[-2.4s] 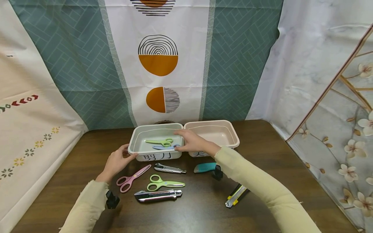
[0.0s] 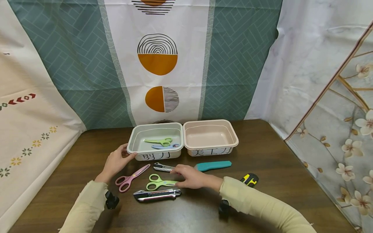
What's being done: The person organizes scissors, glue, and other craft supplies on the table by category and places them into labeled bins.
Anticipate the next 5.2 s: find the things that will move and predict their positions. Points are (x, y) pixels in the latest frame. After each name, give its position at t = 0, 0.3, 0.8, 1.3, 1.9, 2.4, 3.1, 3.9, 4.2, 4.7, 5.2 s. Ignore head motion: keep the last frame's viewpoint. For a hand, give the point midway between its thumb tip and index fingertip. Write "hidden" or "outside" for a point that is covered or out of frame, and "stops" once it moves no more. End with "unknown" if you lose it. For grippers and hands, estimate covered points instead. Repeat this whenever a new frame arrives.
light green scissors: (161, 183) (161, 183) (161, 183) (161, 183) (161, 183) (162, 182) (162, 176) (162, 166) (161, 159) (162, 147) (162, 140)
right hand: (170, 180) (172, 182) (174, 183) (175, 184) (174, 184) (175, 183) (176, 176) (176, 167) (175, 160) (175, 148) (175, 142)

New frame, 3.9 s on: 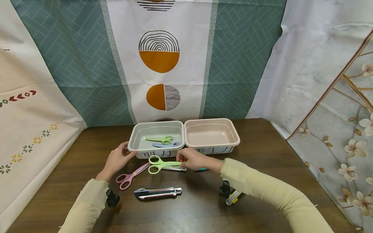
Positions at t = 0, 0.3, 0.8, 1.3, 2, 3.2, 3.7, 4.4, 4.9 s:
light green scissors: (163, 164) (162, 158) (163, 145) (163, 138) (162, 138) (159, 142) (160, 145) (161, 145) (153, 147)
right hand: (177, 165) (176, 159) (176, 147) (176, 141) (173, 139) (168, 141) (167, 142) (165, 141) (162, 137)

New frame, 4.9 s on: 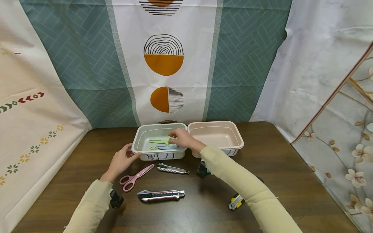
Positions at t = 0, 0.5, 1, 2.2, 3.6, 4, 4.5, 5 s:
right hand: (166, 139) (167, 143) (160, 150) (142, 172) (145, 176) (146, 176) (146, 176) (146, 173)

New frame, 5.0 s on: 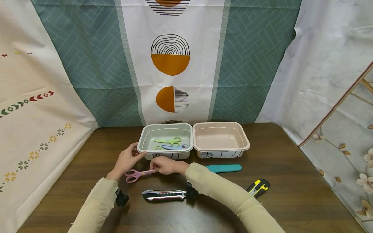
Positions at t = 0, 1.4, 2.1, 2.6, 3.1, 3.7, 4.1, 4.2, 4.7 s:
pink scissors: (141, 173) (160, 169) (164, 165) (165, 150) (166, 139) (166, 141) (165, 144) stops
right hand: (151, 172) (171, 169) (175, 163) (177, 149) (175, 138) (175, 140) (174, 143) stops

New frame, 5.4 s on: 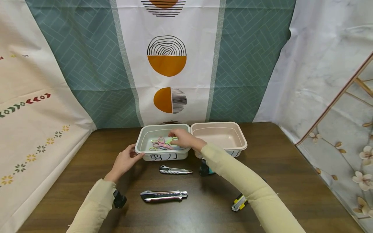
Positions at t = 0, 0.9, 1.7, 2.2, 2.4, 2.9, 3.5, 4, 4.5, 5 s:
yellow and black utility knife: (241, 203) (241, 203) (241, 203) (241, 203) (241, 203) (251, 194) (244, 189) (236, 183) (233, 167) (230, 155)
right hand: (168, 140) (186, 150) (217, 170) (237, 178) (244, 182) (251, 193) (245, 190) (240, 185) (238, 169) (235, 157)

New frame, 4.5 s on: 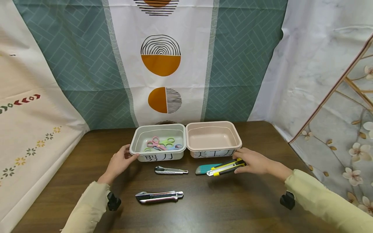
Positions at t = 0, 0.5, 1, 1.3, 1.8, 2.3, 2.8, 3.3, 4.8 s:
yellow and black utility knife: (226, 168) (223, 156) (220, 142) (217, 140) (214, 140) (215, 142) (213, 141) (211, 141) (211, 139)
right hand: (233, 168) (229, 156) (227, 144) (223, 141) (218, 139) (217, 142) (219, 142) (218, 143) (214, 138)

